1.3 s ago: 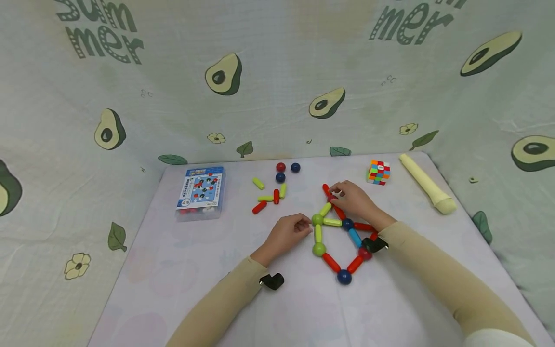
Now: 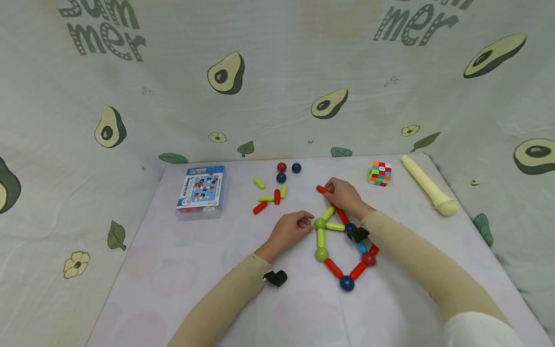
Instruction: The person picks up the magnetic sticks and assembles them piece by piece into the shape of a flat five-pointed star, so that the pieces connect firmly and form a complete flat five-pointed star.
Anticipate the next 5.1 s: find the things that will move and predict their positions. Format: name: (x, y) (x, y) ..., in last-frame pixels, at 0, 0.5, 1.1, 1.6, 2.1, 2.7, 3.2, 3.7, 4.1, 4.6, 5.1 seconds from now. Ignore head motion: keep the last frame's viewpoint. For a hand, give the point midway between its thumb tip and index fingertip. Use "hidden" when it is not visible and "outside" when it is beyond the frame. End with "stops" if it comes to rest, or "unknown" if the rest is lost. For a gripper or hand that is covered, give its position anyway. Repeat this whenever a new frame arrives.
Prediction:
magnetic stick and ball star assembly: (345, 243) (345, 244) (347, 244) (347, 241) (350, 227) stops
red magnetic stick: (323, 190) (312, 200) (313, 201) (313, 204) (306, 210) (307, 209) (313, 208) stops
left hand: (316, 225) (310, 225) (308, 207) (311, 205) (305, 212) (306, 211) (311, 211) (311, 211) (309, 210) (287, 207) (261, 211)
right hand: (329, 193) (319, 202) (323, 225) (325, 223) (330, 209) stops

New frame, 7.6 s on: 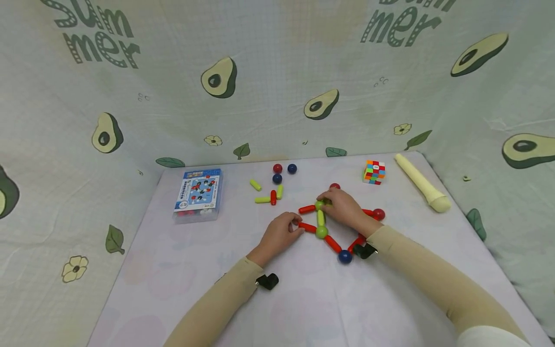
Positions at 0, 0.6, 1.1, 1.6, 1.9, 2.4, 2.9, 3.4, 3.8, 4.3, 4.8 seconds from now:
dark blue magnetic ball: (277, 178) (277, 178) (277, 178) (278, 179) (276, 176) (286, 194) (292, 214) stops
left hand: (305, 228) (291, 208) (275, 179) (278, 176) (278, 175) (287, 194) (295, 215) stops
right hand: (322, 206) (322, 206) (322, 206) (322, 206) (322, 206) (322, 206) (322, 206) (323, 208) (320, 230) (320, 236) (320, 236)

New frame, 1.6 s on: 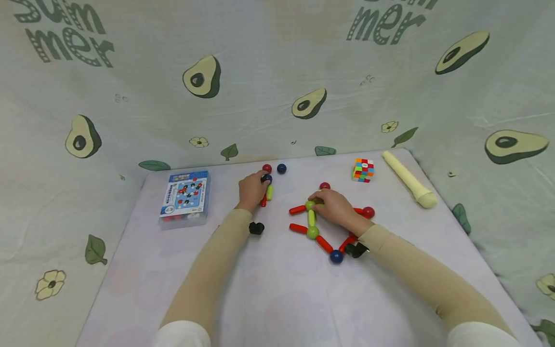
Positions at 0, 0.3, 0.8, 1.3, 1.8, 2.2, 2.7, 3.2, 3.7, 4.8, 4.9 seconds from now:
magnetic stick and ball star assembly: (336, 223) (335, 222) (336, 222) (336, 222) (335, 222) (334, 221) (334, 221) (333, 222) (333, 222) (324, 214) (323, 213)
red magnetic stick: (297, 209) (297, 209) (297, 209) (297, 209) (297, 209) (297, 209) (297, 209) (298, 212) (297, 211) (298, 196) (300, 193)
red magnetic stick: (298, 228) (298, 228) (298, 228) (298, 228) (298, 228) (298, 228) (297, 228) (298, 224) (297, 223) (293, 206) (294, 202)
dark blue magnetic ball: (267, 179) (265, 177) (275, 195) (282, 215) (284, 214) (284, 214) (285, 215) (285, 218) (285, 216) (285, 197) (286, 194)
left hand: (267, 177) (267, 176) (277, 195) (285, 216) (285, 215) (286, 214) (287, 216) (287, 219) (287, 217) (271, 208) (266, 206)
right hand: (312, 206) (312, 206) (312, 206) (312, 206) (313, 208) (311, 231) (311, 236) (311, 237) (310, 235) (313, 248) (309, 245)

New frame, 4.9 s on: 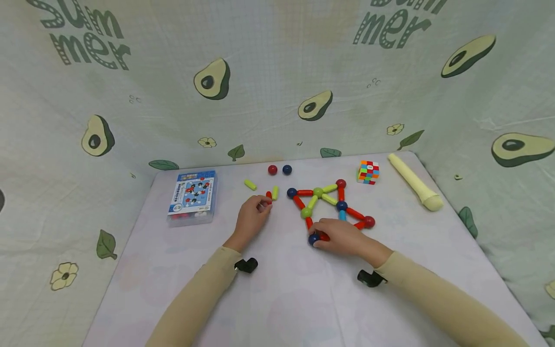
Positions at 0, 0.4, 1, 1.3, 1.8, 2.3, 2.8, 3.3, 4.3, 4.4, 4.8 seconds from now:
dark blue magnetic ball: (291, 194) (302, 187) stops
lime green magnetic stick: (258, 202) (258, 201) (256, 205) (256, 203) (280, 208) (290, 210) (294, 210) stops
red magnetic stick: (269, 197) (269, 197) (269, 197) (269, 197) (269, 197) (269, 197) (269, 197) (269, 197) (268, 198) (265, 199) (266, 209)
left hand: (271, 205) (257, 202) (253, 208) (255, 205) (279, 211) (288, 213) (291, 213) (291, 211) (266, 203) (264, 204) (263, 214)
right hand: (314, 245) (303, 240) (304, 238) (304, 235) (311, 214) (309, 209) stops

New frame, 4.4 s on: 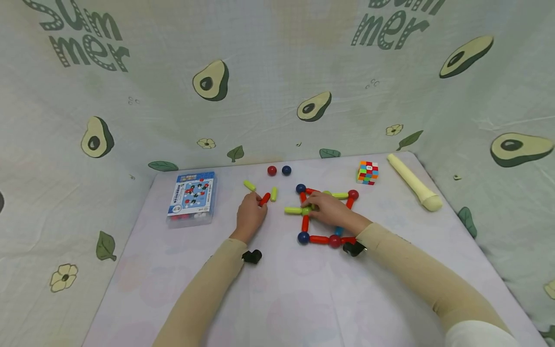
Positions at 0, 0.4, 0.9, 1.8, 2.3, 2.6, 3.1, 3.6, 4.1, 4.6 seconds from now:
red magnetic stick: (265, 200) (265, 209) (281, 229) (292, 231) stops
red magnetic ball: (271, 171) (271, 171) (271, 171) (271, 171) (271, 171) (271, 171) (271, 171) (273, 170) (271, 178) (269, 185)
left hand: (263, 205) (262, 215) (278, 232) (290, 230) (276, 213) (268, 193) (264, 174) (274, 171) (273, 178) (271, 186)

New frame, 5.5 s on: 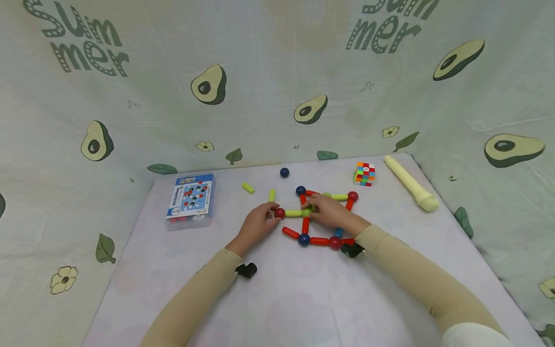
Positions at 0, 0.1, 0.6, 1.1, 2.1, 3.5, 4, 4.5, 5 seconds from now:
red magnetic stick: (311, 193) (311, 193) (311, 193) (311, 193) (311, 193) (332, 195) (339, 200) (340, 201) (347, 211)
red magnetic stick: (304, 200) (304, 200) (304, 200) (304, 200) (304, 200) (318, 195) (326, 196) (327, 197) (337, 203)
dark blue magnetic ball: (301, 191) (301, 191) (301, 191) (301, 191) (301, 191) (324, 185) (335, 189) (337, 191) (350, 201)
lime green magnetic stick: (294, 213) (294, 213) (292, 214) (294, 215) (295, 217) (300, 200) (305, 195) (307, 195) (318, 195)
red magnetic stick: (290, 233) (290, 233) (290, 233) (290, 232) (291, 229) (289, 206) (293, 197) (295, 196) (305, 194)
red magnetic ball: (279, 213) (280, 213) (280, 214) (280, 217) (281, 220) (287, 195) (296, 187) (298, 187) (312, 185)
left hand: (281, 215) (281, 215) (280, 215) (280, 217) (283, 221) (293, 221) (298, 224) (302, 234) (297, 228)
right hand: (307, 215) (307, 214) (303, 224) (303, 244) (306, 239) (364, 222) (357, 230) (347, 216) (349, 227)

